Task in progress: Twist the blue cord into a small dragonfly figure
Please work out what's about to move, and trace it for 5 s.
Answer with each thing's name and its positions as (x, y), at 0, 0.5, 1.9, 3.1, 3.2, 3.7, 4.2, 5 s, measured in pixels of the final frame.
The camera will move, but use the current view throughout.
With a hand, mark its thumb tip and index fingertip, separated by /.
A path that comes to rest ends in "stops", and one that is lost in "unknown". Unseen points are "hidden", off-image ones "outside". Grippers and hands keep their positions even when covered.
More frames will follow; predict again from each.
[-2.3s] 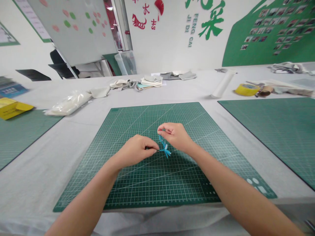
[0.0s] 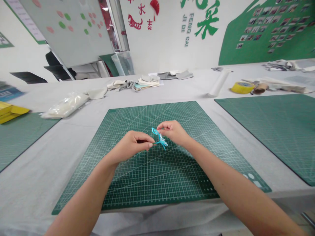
blue cord dragonfly figure on a thin stem: (160, 139) (146, 121) (163, 146) (150, 127) (152, 129) (163, 147) (149, 122) (153, 130)
left hand: (152, 145)/(156, 146) (143, 128)/(145, 127) (153, 147)/(159, 152) (147, 134)/(151, 134) (149, 137)/(153, 138) (153, 148)/(158, 153) (145, 130)/(147, 130) (149, 138)/(153, 140)
right hand: (158, 132)/(158, 133) (154, 137)/(155, 141) (157, 132)/(157, 134) (154, 135)/(155, 139) (155, 134)/(156, 137) (157, 133)/(156, 135) (157, 132)/(158, 134) (154, 135)/(156, 138)

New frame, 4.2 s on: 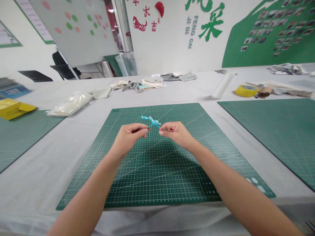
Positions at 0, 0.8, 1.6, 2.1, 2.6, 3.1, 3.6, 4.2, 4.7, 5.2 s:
blue cord dragonfly figure on a thin stem: (153, 123) (156, 131) (163, 137) (150, 123) (160, 137) (166, 147) (155, 125) (153, 127) (163, 146) (163, 138)
left hand: (148, 130)/(150, 130) (152, 139)/(156, 140) (156, 143)/(159, 144) (147, 130)/(149, 130) (152, 142)/(158, 144) (157, 149)/(163, 153) (150, 134)/(152, 135) (150, 134)/(152, 134) (153, 148)/(158, 152) (154, 142)/(157, 143)
right hand: (160, 132)/(161, 135) (157, 135)/(158, 139) (160, 135)/(160, 137) (157, 139)/(159, 140) (159, 133)/(160, 137) (159, 134)/(160, 135) (160, 134)/(161, 135) (157, 137)/(159, 139) (158, 135)/(158, 137) (161, 133)/(161, 134)

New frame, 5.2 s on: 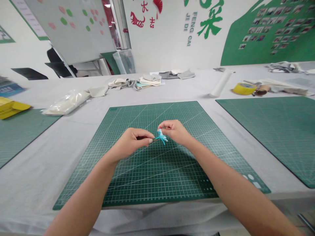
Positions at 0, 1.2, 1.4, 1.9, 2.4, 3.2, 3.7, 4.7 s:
blue cord dragonfly figure on a thin stem: (161, 136) (150, 122) (148, 121) (153, 130) (163, 146) (147, 119) (136, 113) (133, 110)
left hand: (152, 141)/(155, 141) (145, 129)/(147, 129) (143, 129)/(145, 129) (149, 137)/(153, 138) (153, 147)/(158, 152) (146, 128)/(147, 124) (137, 123)/(138, 119) (135, 120)/(136, 115)
right hand: (159, 131)/(159, 132) (157, 136)/(158, 137) (157, 137)/(158, 138) (157, 132)/(159, 135) (157, 132)/(158, 134) (160, 126)/(161, 127) (161, 126)/(163, 128) (194, 106)/(199, 102)

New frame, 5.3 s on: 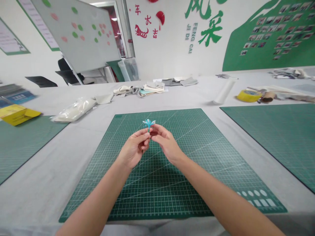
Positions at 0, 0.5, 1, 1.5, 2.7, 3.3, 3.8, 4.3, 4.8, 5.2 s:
blue cord dragonfly figure on a thin stem: (149, 125) (149, 126) (148, 127) (148, 128) (149, 125) (149, 126) (150, 128) (154, 135) (163, 153) (152, 129)
left hand: (151, 135)/(152, 131) (151, 134)/(151, 132) (152, 135)/(151, 131) (152, 135)/(150, 131) (150, 135)/(150, 130) (150, 135)/(151, 131) (150, 135)/(150, 133) (151, 143)/(157, 145) (152, 154)/(162, 159) (147, 137)/(153, 136)
right hand: (151, 138)/(150, 126) (148, 138)/(146, 134) (153, 133)/(153, 137) (154, 134)/(152, 136) (154, 135)/(153, 138) (153, 135)/(154, 139) (154, 138)/(152, 142) (158, 137)/(156, 141) (158, 137)/(157, 140) (160, 136)/(161, 138)

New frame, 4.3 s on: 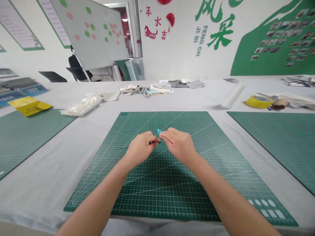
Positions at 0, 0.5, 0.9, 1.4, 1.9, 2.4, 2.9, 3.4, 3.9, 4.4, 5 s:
blue cord dragonfly figure on a thin stem: (159, 134) (168, 152) (158, 128) (146, 119) (156, 125) (152, 124) (154, 125) (155, 125) (144, 119) (155, 125) (157, 129)
left hand: (157, 142)/(162, 144) (157, 153)/(166, 159) (153, 135)/(159, 135) (146, 128)/(147, 125) (156, 134)/(157, 131) (155, 133)/(154, 129) (157, 134)/(157, 131) (157, 134)/(156, 130) (147, 128)/(145, 124) (157, 133)/(157, 131) (156, 137)/(158, 136)
right hand: (164, 136)/(162, 140) (164, 136)/(163, 139) (166, 135)/(167, 138) (167, 134)/(169, 137) (160, 135)/(154, 128) (169, 126)/(162, 123) (163, 131)/(157, 132) (159, 133)/(157, 134) (177, 123)/(174, 130) (159, 135)/(153, 130) (162, 137)/(161, 142)

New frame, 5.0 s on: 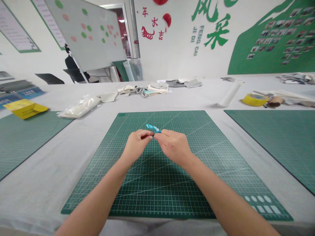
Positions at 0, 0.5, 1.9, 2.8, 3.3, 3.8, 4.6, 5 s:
blue cord dragonfly figure on a thin stem: (154, 129) (163, 147) (147, 124) (167, 151) (164, 146) (147, 122) stops
left hand: (153, 137)/(156, 136) (151, 148)/(159, 151) (145, 131)/(146, 129) (158, 153)/(165, 158) (154, 149)/(163, 154) (142, 130)/(147, 128) (152, 133)/(150, 128) (151, 131)/(150, 127)
right hand: (159, 137)/(158, 142) (160, 136)/(160, 140) (159, 142)/(159, 145) (160, 134)/(159, 137) (162, 132)/(162, 135) (164, 132)/(164, 135) (148, 141)/(149, 138) (150, 138)/(148, 140)

